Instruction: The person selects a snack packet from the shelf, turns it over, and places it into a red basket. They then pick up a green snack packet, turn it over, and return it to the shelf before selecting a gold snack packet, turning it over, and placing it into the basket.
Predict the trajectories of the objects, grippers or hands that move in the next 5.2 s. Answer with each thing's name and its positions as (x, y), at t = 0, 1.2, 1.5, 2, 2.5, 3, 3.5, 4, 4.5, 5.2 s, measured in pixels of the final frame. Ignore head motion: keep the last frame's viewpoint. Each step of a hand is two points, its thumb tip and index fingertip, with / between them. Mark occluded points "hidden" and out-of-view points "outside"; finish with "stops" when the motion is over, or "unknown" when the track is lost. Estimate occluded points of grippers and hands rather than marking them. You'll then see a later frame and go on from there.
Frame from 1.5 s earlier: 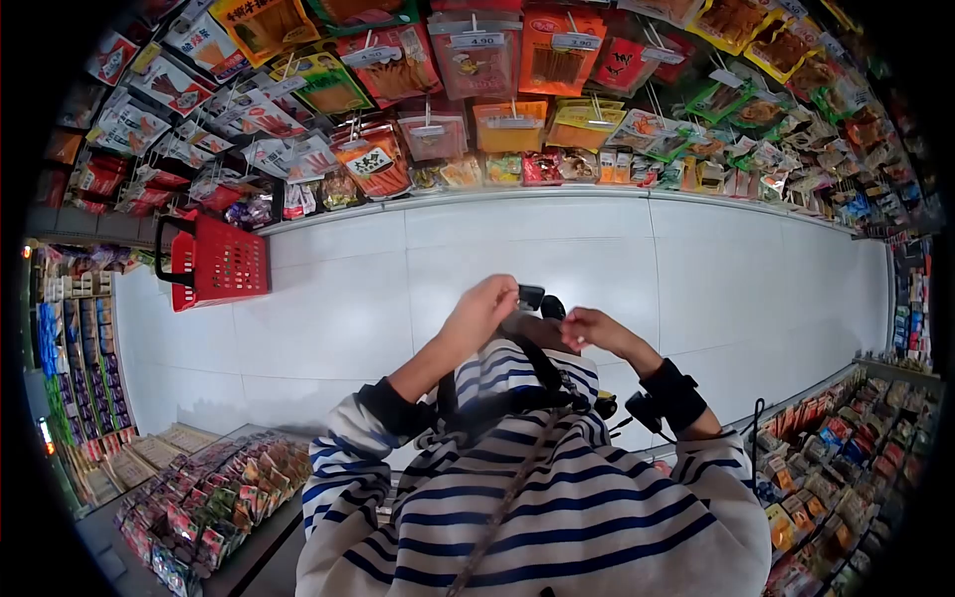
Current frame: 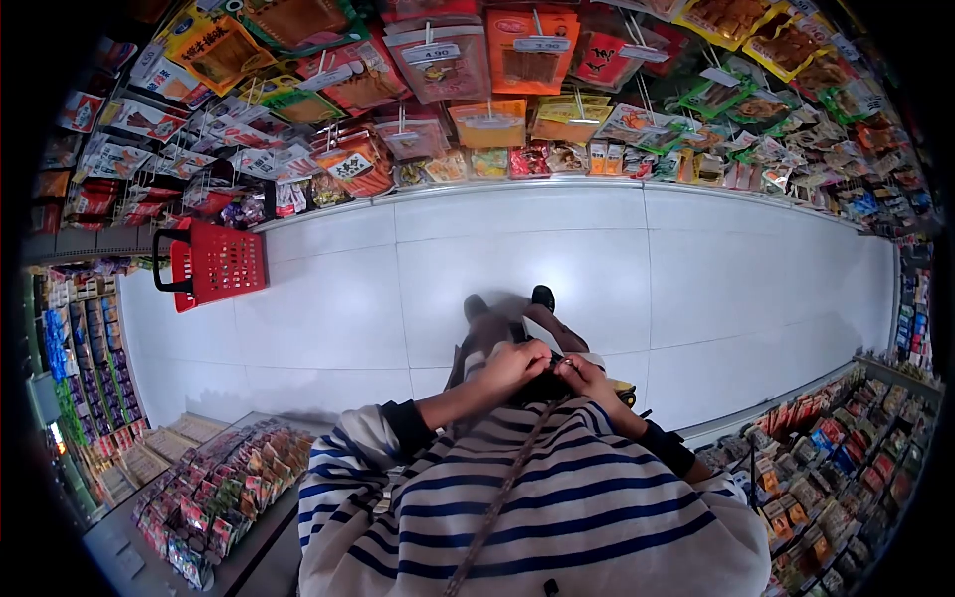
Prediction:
white spicy strip snack packet (小小脆): (169, 78) (169, 78) (169, 78) (169, 78) (169, 78) (169, 78) (169, 78) (169, 78) (163, 84) (146, 131)
left hand: (546, 362)/(546, 355) (569, 361)/(569, 359) (573, 359)/(571, 357) (564, 361)/(563, 357) (439, 332)/(439, 326) (377, 406)/(379, 404) (317, 340)/(324, 338) (217, 228)/(222, 222) (164, 196)/(169, 189) (136, 184)/(140, 174)
right hand: (561, 368)/(558, 372) (579, 364)/(576, 359) (578, 368)/(573, 361) (580, 364)/(588, 353) (500, 307)/(506, 301) (367, 320)/(373, 317) (278, 247)/(282, 248) (150, 118)/(154, 102) (162, 86)/(179, 61) (141, 115)/(149, 111)

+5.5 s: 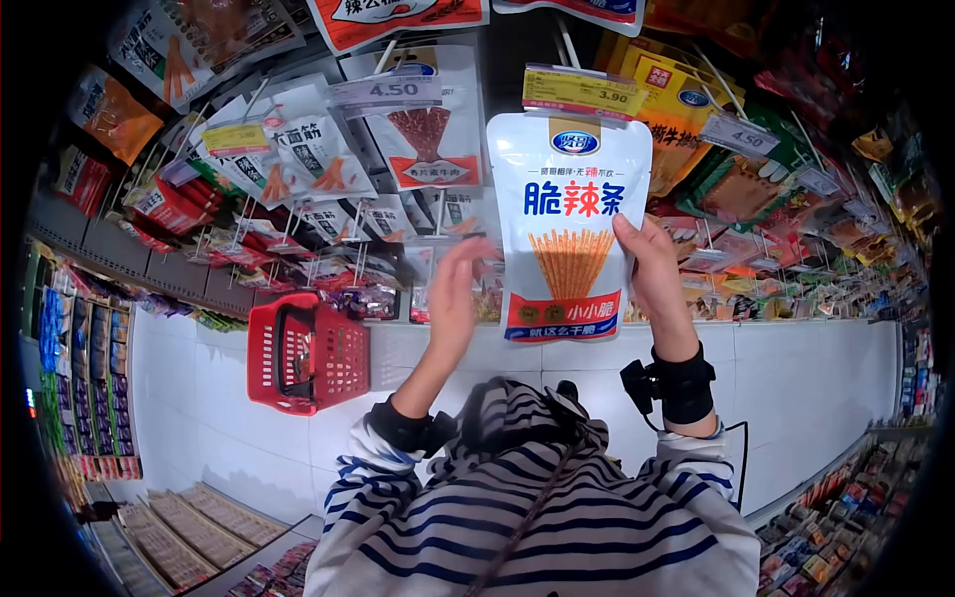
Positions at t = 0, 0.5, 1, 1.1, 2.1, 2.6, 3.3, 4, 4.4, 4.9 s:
white spicy strip snack packet (小小脆): (567, 227) (516, 241) (439, 283) (428, 284) (613, 285) (504, 271) (486, 262) (484, 246) (487, 242) (478, 245)
white spicy strip snack packet (片片脆): (579, 12) (579, 12) (579, 12) (579, 12) (579, 12) (579, 12) outside outside outside outside
left hand: (471, 262)/(478, 239) (525, 298)/(515, 270) (408, 306)/(420, 291) (397, 308)/(410, 293) (539, 367)/(521, 295) (493, 372)/(489, 336) (484, 371)/(476, 323) (485, 349)/(474, 309) stops
right hand: (621, 216)/(601, 211) (554, 308)/(548, 273) (599, 311)/(593, 283) (601, 312)/(594, 285) (628, 329)/(628, 291) (668, 227)/(670, 173) outside outside outside outside

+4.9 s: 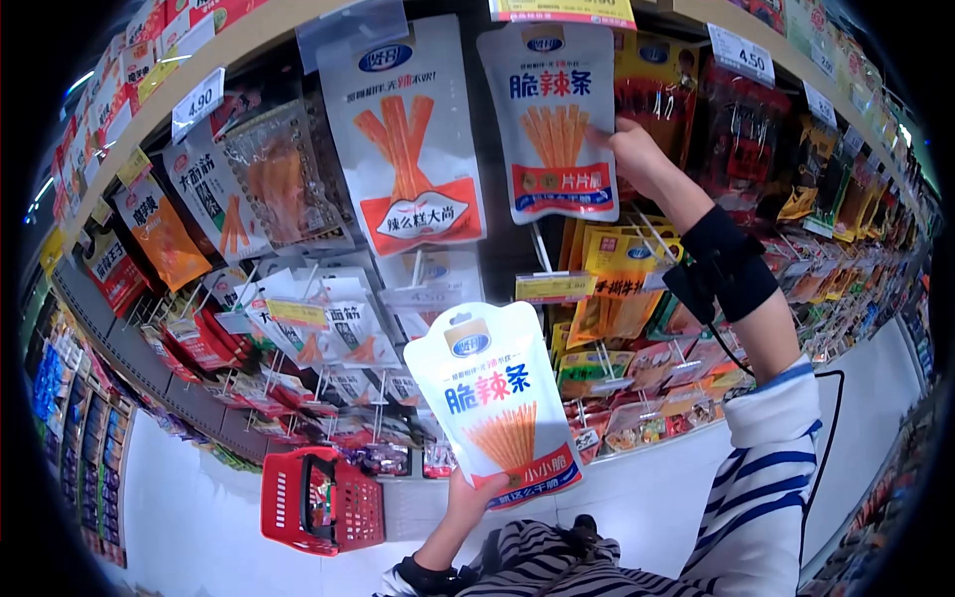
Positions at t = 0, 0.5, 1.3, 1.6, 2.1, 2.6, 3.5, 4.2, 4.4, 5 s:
white spicy strip snack packet (小小脆): (492, 403) (480, 415) (467, 423) (467, 424) (480, 424) (510, 424) (518, 431) (517, 420) (520, 422) (534, 415)
white spicy strip snack packet (片片脆): (552, 122) (546, 252) (546, 252) (546, 252) (546, 252) (546, 252) hidden hidden hidden hidden
left hand: (506, 477)/(492, 448) (493, 484)/(484, 461) (482, 491)/(473, 470) (481, 492)/(473, 471) (490, 495)/(482, 471) (506, 497)/(501, 471) (486, 456)/(504, 459) (488, 470)/(505, 461) (490, 471)/(505, 462) (508, 366)/(504, 349)
right hand: (591, 128)/(587, 127) (637, 196)/(639, 175) (596, 282)/(594, 276) (596, 283)/(592, 277) (597, 284)/(593, 277) (598, 352)/(588, 340) (561, 440)/(553, 428) (565, 444)/(556, 428) (567, 446)/(558, 429) (581, 434)/(575, 423)

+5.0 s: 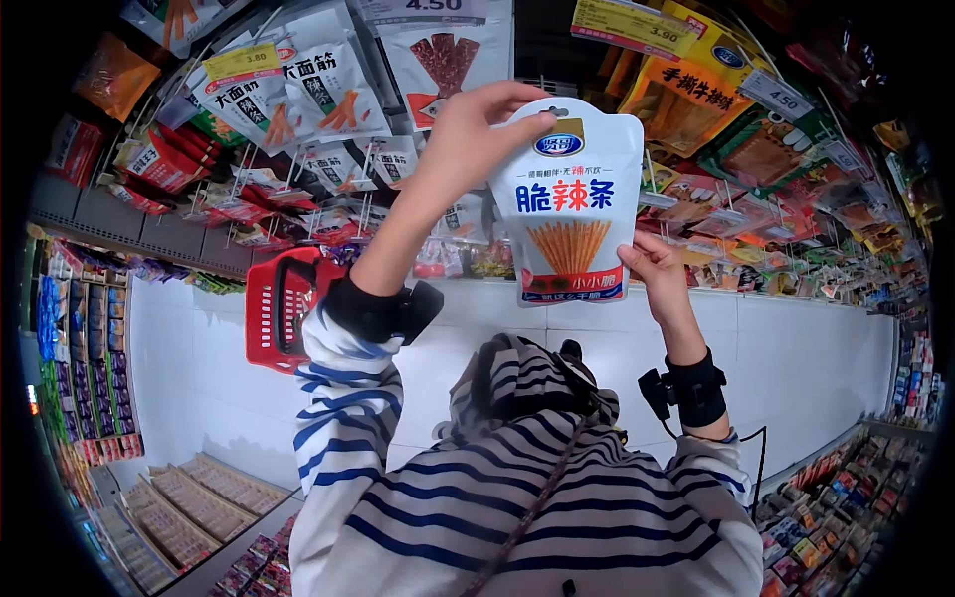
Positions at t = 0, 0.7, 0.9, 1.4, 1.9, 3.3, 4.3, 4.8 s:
white spicy strip snack packet (小小脆): (569, 204) (548, 165) (532, 189) (524, 199) (543, 222) (556, 243) (620, 229) (586, 244)
left hand: (545, 122)/(541, 99) (568, 247)/(571, 229) (507, 223)/(519, 212) (484, 223)/(496, 212) (497, 250)/(511, 238) (506, 274)/(525, 257) (550, 297)/(555, 247) (550, 169)/(537, 114)
right hand: (622, 248)/(614, 231) (572, 303)/(565, 275) (571, 319)/(551, 291) (620, 281)/(623, 243) (623, 270)/(637, 220) (630, 261)/(638, 195) (640, 256)/(630, 236) (626, 258)/(609, 234)

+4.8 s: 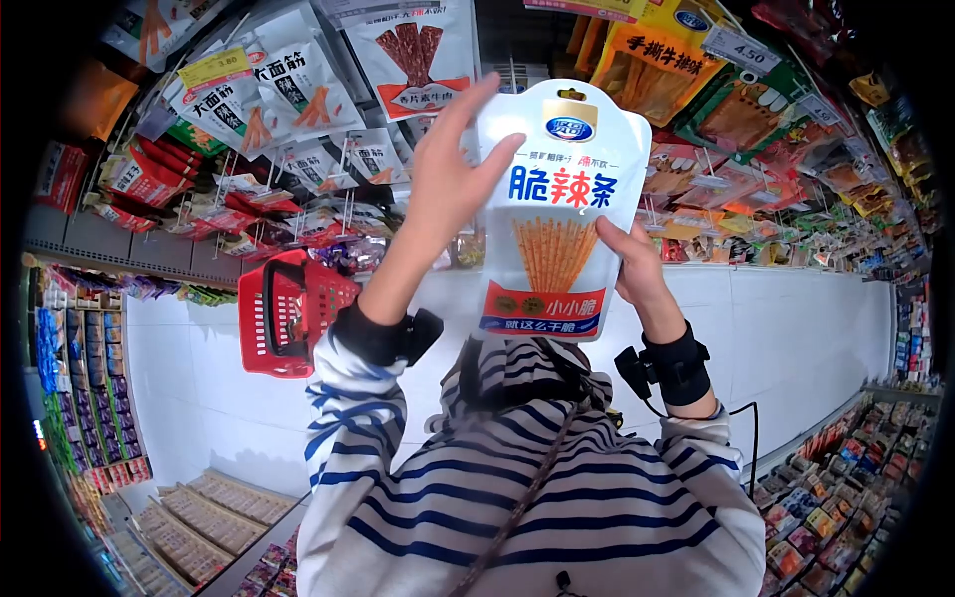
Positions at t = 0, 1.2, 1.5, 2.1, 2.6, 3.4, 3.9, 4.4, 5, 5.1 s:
white spicy strip snack packet (小小脆): (558, 209) (557, 59) (558, 56) (559, 48) (546, 50) (538, 43) (540, 28) stops
left hand: (513, 135)/(495, 84) (541, 4)/outside outside outside (501, 72)/(494, 69) (490, 81)/(483, 71) (460, 198)/(457, 185) (439, 252)/(432, 234) (331, 229)/(330, 215) (320, 227)/(321, 213)
right hand: (601, 221)/(583, 200) (601, 24)/(596, 12) (607, 8)/outside outside (582, 74)/(578, 66) (604, 81)/(601, 72) (613, 165)/(602, 161) (536, 144)/(528, 140) (472, 38)/(487, 28) (471, 36)/(488, 28)

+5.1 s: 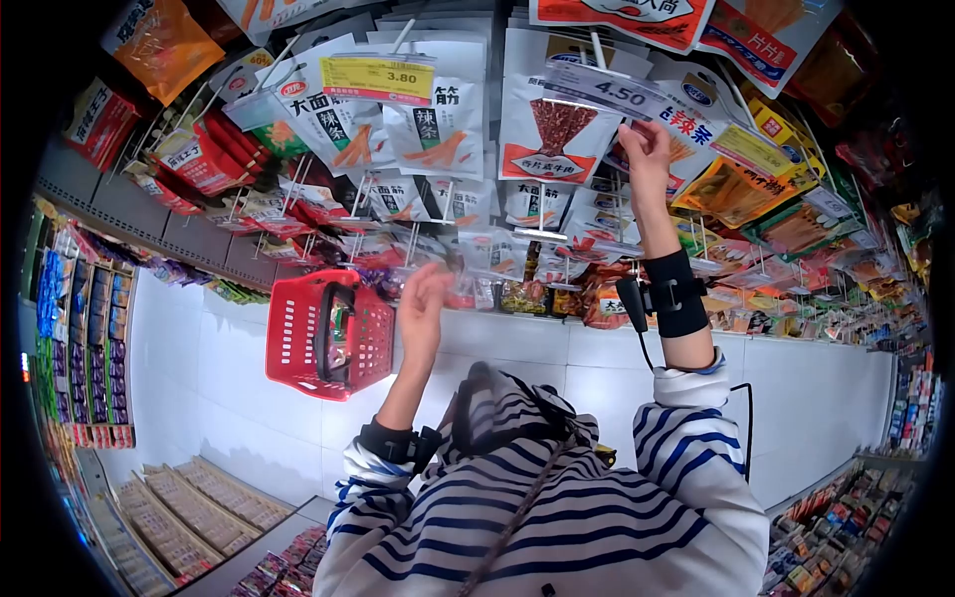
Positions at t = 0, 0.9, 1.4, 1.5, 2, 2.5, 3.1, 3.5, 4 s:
left hand: (438, 282)/(435, 265) (426, 267)/(428, 250) (434, 273)/(435, 257) (442, 277)/(444, 262) (450, 303)/(449, 283) (442, 401)/(434, 374) (329, 487)/(318, 473) (260, 489)/(254, 478) (227, 479)/(226, 470)
right hand: (622, 129)/(632, 122) (607, 133)/(607, 131) (631, 152)/(632, 142) (639, 179)/(639, 167) (602, 318)/(595, 304) (583, 407)/(574, 394) (455, 457)/(445, 452) (335, 456)/(331, 451) (268, 450)/(267, 449)

